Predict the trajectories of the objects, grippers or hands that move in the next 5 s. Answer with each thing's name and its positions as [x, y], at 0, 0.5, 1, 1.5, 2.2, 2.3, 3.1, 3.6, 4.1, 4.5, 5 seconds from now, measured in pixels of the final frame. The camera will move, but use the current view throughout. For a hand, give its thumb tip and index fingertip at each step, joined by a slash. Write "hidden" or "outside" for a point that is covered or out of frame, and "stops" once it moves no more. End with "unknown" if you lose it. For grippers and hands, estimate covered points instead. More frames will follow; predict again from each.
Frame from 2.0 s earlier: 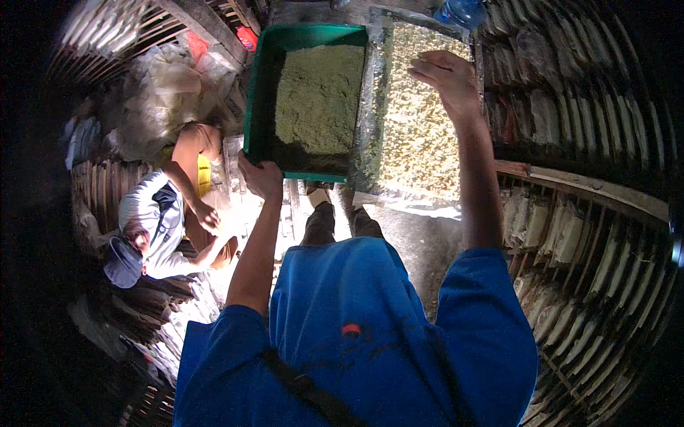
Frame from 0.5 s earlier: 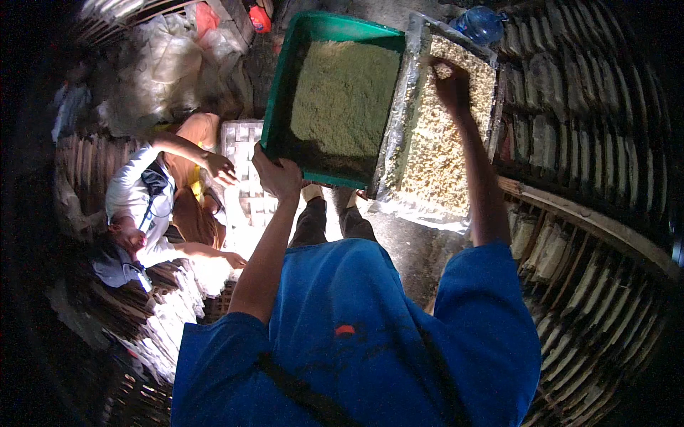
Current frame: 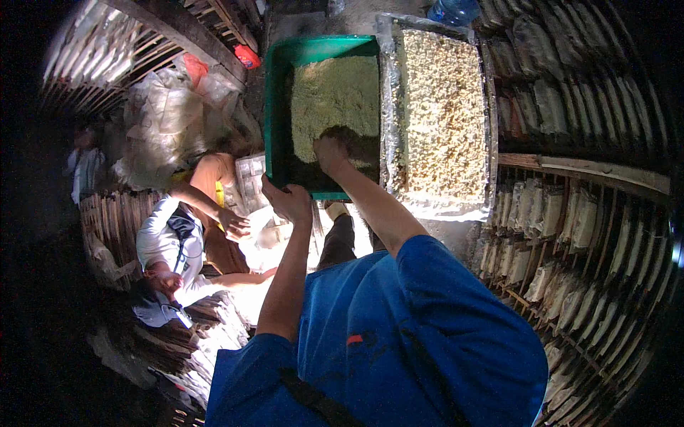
plastic-lined tray with crumb-topped yellow slab: [442, 115] [442, 115] [442, 115] [442, 115] [442, 115] [442, 115] [442, 115] [442, 115] [442, 115] [415, 121] [389, 120]
left hand: [288, 187]/[263, 174] [288, 189]/[262, 177] [284, 197]/[258, 184] [276, 201]/[250, 190] [262, 197]/[239, 186] [263, 196]/[239, 186] [264, 196]/[239, 187] [264, 198]/[237, 188] [265, 196]/[239, 186] [320, 164]/[293, 142] [327, 119]/[337, 124]
right hand: [323, 152]/[320, 148] [361, 90]/[360, 84] [427, 18]/[426, 16] [486, 41]/[487, 38] [441, 133]/[438, 125] [437, 122]/[432, 117] [476, 105]/[468, 100] [491, 105]/[492, 88] [328, 166]/[330, 159] [482, 159]/[481, 161] [465, 137]/[460, 144]

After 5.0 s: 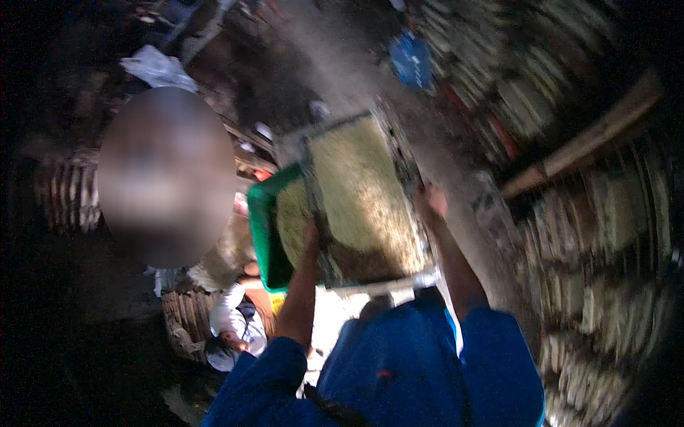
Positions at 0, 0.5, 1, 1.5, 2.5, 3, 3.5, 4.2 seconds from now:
plastic-lined tray with crumb-topped yellow slab: [361, 197] [367, 192] [393, 193] [420, 212] [409, 192] [411, 190] [410, 195] [409, 209]
left hand: [309, 216]/[324, 216] [312, 210]/[321, 217] [323, 191]/[333, 202] [362, 163]/[368, 162] [349, 153]/[348, 151] [344, 152]/[350, 151] [339, 155]/[351, 154] [348, 170]/[359, 170]
right hand: [416, 183]/[423, 189] [423, 180]/[430, 190] [463, 211]/[467, 213] [477, 268]/[468, 279] [469, 252]/[460, 260] [456, 254]/[451, 256] [448, 260]/[448, 261] [456, 255]/[455, 259]

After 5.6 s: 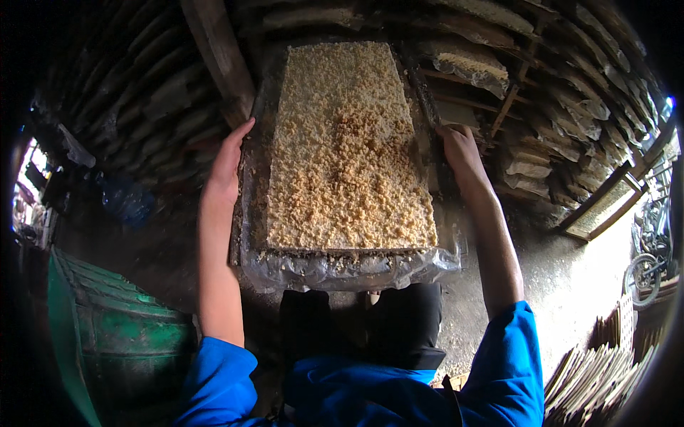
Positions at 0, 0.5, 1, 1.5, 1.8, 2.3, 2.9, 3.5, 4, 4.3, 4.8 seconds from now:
plastic-lined tray with crumb-topped yellow slab: [346, 144] [347, 153] [340, 163] [357, 180] [478, 313] [328, 226] [332, 229] [338, 230] [394, 194] [382, 193] [385, 177]
left hand: [252, 119]/[265, 121] [249, 129]/[249, 125] [252, 122]/[260, 119] [258, 156]/[268, 131] [394, 284]/[396, 250] [276, 181]/[280, 171] [295, 197]/[298, 186] [304, 205]/[305, 192] [297, 241]/[292, 223] [271, 224]/[292, 200] [271, 204]/[285, 188]
right hand: [439, 124]/[442, 128] [442, 125]/[441, 127] [442, 120]/[439, 118] [433, 173]/[426, 154] [381, 359]/[370, 344] [288, 296]/[283, 288] [291, 289]/[289, 282] [298, 275]/[297, 267] [441, 142]/[434, 140] [498, 145]/[482, 153] [506, 144]/[505, 140]

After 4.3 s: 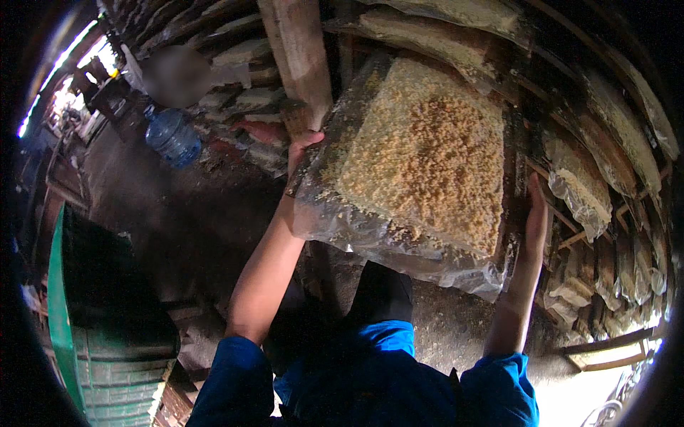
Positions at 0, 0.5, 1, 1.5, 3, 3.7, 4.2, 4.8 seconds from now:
plastic-lined tray with crumb-topped yellow slab: [427, 158] [436, 147] [443, 148] [456, 137] [452, 142] [438, 149] [437, 123] [430, 121]
left hand: [321, 135]/[350, 123] [327, 118]/[345, 111] [304, 153]/[334, 150] [292, 165]/[332, 153] [302, 171]/[330, 166] [300, 167]/[323, 163] [303, 133]/[327, 126] [297, 117]/[325, 113]
right hand: [533, 176]/[516, 175] [539, 180]/[539, 177] [561, 181]/[559, 179] [566, 183]/[568, 166] [567, 193]/[555, 192] [552, 193]/[544, 181] [549, 168]/[539, 154] [533, 145]/[528, 139]

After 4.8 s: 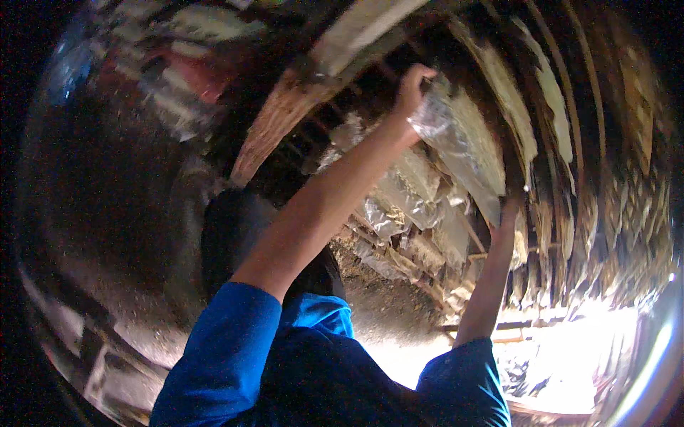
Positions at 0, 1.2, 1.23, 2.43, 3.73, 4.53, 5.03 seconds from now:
plastic-lined tray with smooth pale slab: hidden [389, 138] [389, 138] [389, 138] [381, 146] [387, 191] [382, 258]
left hand: [428, 69]/[446, 86] [388, 145]/[377, 125] [384, 155]/[375, 138] [426, 224]/[413, 226] [317, 62]/[299, 56] [315, 121]/[288, 112] [265, 261]/[244, 253]
right hand: [505, 188]/[499, 182] [453, 285]/[449, 276] [437, 295]/[437, 286] [439, 246]/[443, 242] [406, 228]/[412, 224] [420, 238]/[432, 230] [402, 329]/[406, 318]

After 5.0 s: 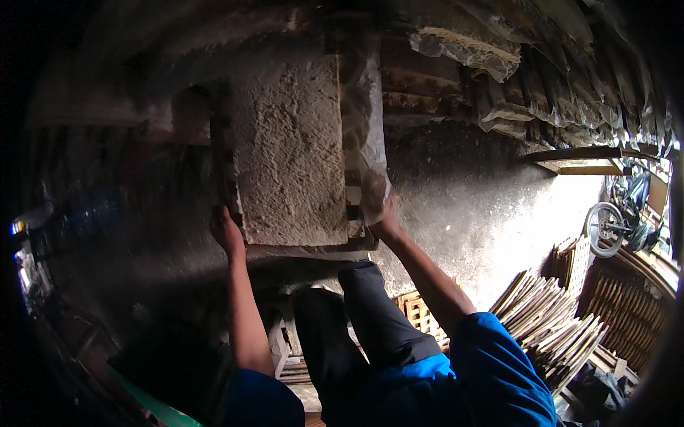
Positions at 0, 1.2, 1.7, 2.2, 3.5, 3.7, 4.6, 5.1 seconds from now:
plastic-lined tray with smooth pale slab: [291, 149] [307, 182] [251, 192] [189, 242] [177, 245] [180, 245] [186, 244] [184, 256]
left hand: [222, 205]/[218, 205] [244, 245]/[252, 251] [221, 266]/[231, 270] [217, 324]/[223, 320] [204, 307]/[204, 303] [207, 306]/[207, 301] [229, 303]/[225, 304] [226, 312]/[222, 312]
right hand: [364, 199]/[365, 185] [393, 260]/[398, 254] [366, 238]/[369, 226] [282, 227]/[278, 210] [231, 209]/[228, 201] [233, 208]/[228, 201] [226, 210]/[229, 204] [221, 208]/[225, 208]

